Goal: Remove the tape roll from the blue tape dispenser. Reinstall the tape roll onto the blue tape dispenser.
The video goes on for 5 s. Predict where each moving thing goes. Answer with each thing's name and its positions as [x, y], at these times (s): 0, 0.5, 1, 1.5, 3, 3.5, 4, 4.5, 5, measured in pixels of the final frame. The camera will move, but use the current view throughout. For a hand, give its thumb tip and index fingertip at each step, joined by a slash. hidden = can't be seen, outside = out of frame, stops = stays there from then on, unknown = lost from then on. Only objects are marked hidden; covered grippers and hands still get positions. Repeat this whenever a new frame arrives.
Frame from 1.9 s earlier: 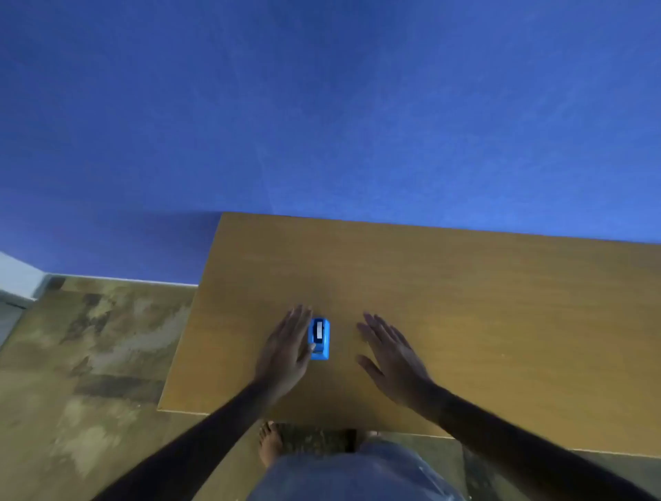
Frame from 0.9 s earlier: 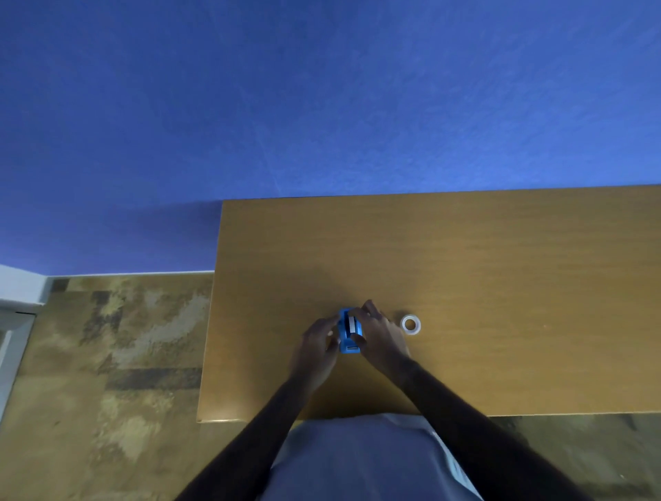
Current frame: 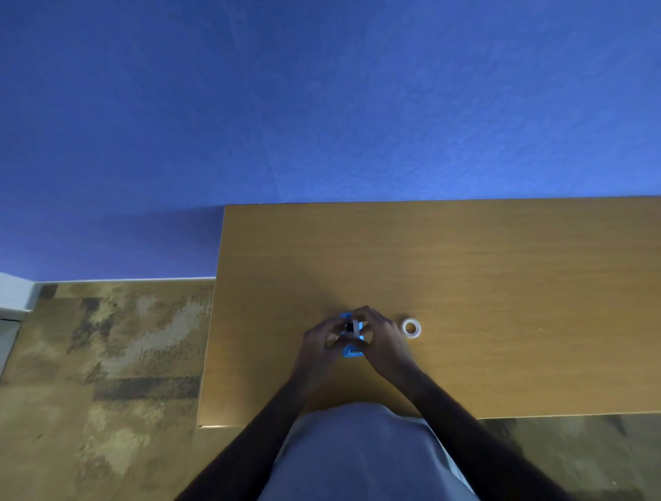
white tape roll: [356, 329] [368, 334] [371, 340] [369, 332] [432, 353] [432, 351] hidden hidden hidden
white tape roll: [411, 327] [411, 327] [411, 327] [411, 327] [411, 327] [411, 327] [406, 329] [400, 312] [375, 325]
black tape spool core: [350, 329] [362, 333] [364, 344] [362, 333] [367, 320] [369, 322] [362, 320] [364, 321] [364, 325]
left hand: [350, 337]/[353, 326] [359, 337]/[363, 330] [368, 351]/[363, 346] [362, 340]/[363, 328] [361, 323]/[363, 314] [363, 325]/[366, 316] [356, 325]/[362, 316] [357, 326]/[362, 317] [354, 331]/[360, 322]
right hand: [349, 339]/[351, 323] [366, 346]/[372, 330] [373, 351]/[372, 335] [370, 347]/[374, 333] [426, 367]/[434, 350] [423, 357]/[437, 340] [407, 342]/[404, 318] [399, 327]/[401, 302] [373, 343]/[373, 313]

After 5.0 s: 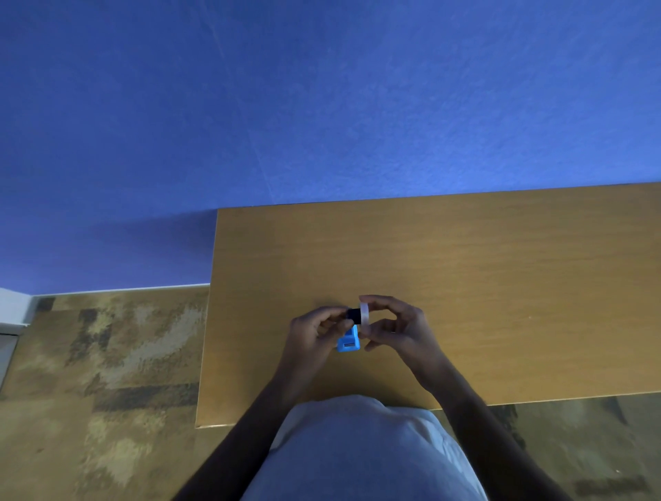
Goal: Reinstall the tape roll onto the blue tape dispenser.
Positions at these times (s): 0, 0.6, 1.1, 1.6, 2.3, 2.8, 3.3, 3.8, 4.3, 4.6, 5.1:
white tape roll: [365, 315] [357, 324] [352, 323] [351, 322] [351, 322] [349, 317] stops
black tape spool core: [354, 316] [351, 321] [347, 321] [346, 319] [348, 323] [347, 318] stops
left hand: [345, 323]/[350, 314] [343, 327]/[350, 319] [339, 326]/[346, 321] [341, 325]/[344, 318] [337, 329]/[335, 326] [321, 322]/[323, 325] [321, 318]/[324, 319] [326, 319]/[329, 320] [334, 326]/[342, 316] [335, 321]/[340, 320] [338, 324]/[334, 319]
right hand: [363, 333]/[362, 303] [356, 339]/[357, 311] [351, 343]/[351, 310] [351, 334]/[352, 305] [353, 339]/[351, 317] [354, 333]/[350, 309] [351, 333]/[347, 312] [351, 333]/[347, 312] [348, 333]/[344, 313] [349, 331]/[343, 310] [352, 336]/[345, 312]

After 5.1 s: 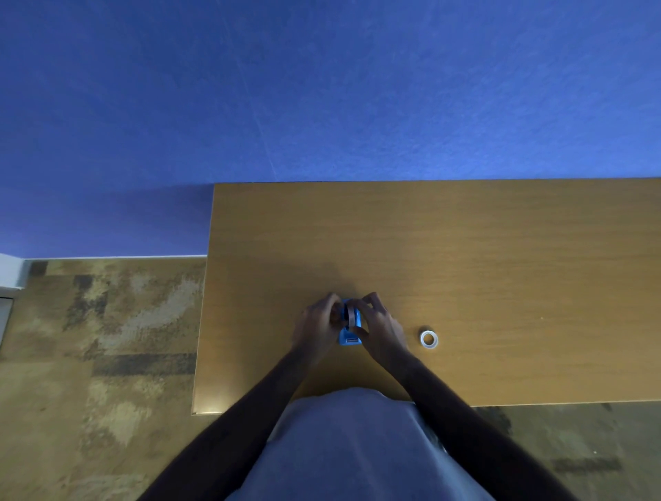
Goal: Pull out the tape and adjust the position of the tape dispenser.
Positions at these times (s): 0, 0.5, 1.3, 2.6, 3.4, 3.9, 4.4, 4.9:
left hand: [341, 320]/[338, 315] [334, 328]/[342, 301] [333, 329]/[345, 316] [352, 313]/[348, 296] [352, 315]/[348, 313] [347, 318]/[352, 302] [342, 321]/[351, 299] [337, 317]/[345, 301]
right hand: [355, 332]/[349, 307] [351, 342]/[365, 329] [359, 338]/[354, 335] [351, 329]/[353, 331] [351, 323]/[348, 333] [349, 320]/[349, 332] [351, 320]/[351, 333] [353, 325]/[353, 310]

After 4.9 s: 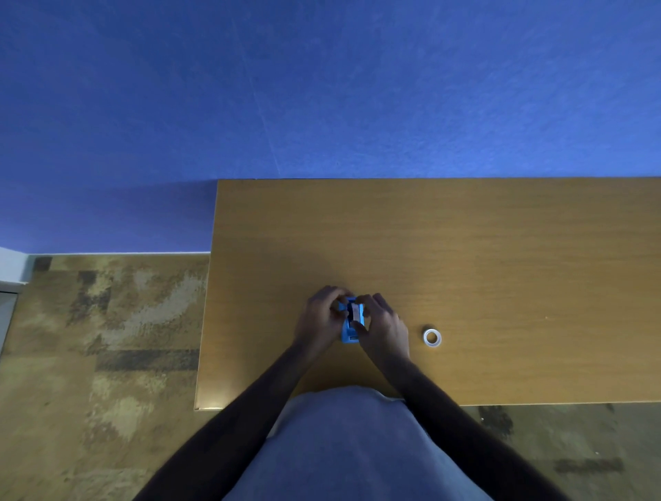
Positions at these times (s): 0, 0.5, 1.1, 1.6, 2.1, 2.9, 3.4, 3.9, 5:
left hand: [341, 314]/[349, 298] [351, 331]/[352, 302] [354, 330]/[350, 301] [354, 326]/[353, 301] [355, 327]/[353, 302] [352, 346]/[345, 296] stops
right hand: [357, 323]/[357, 308] [357, 321]/[355, 310] [359, 327]/[353, 302] [362, 321]/[360, 310] [366, 325]/[363, 322] [363, 326]/[359, 324] [363, 333]/[360, 331] [365, 348]/[359, 344] [367, 353]/[363, 351]

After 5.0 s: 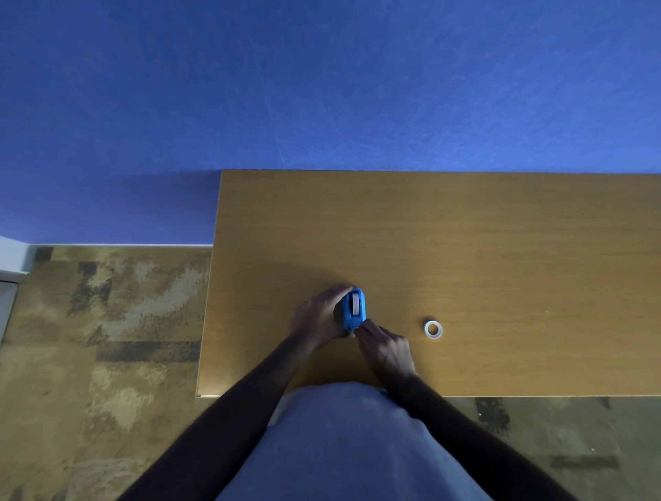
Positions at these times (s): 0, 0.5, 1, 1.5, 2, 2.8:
left hand: [356, 334]/[352, 284] [357, 332]/[347, 284] [364, 326]/[349, 285] [361, 331]/[340, 287] [361, 331]/[347, 291] [348, 343]/[331, 303]
right hand: [368, 343]/[364, 341] [373, 347]/[366, 342] [371, 341]/[363, 333] [377, 344]/[379, 347] [382, 352]/[378, 350] [391, 353]/[389, 351]

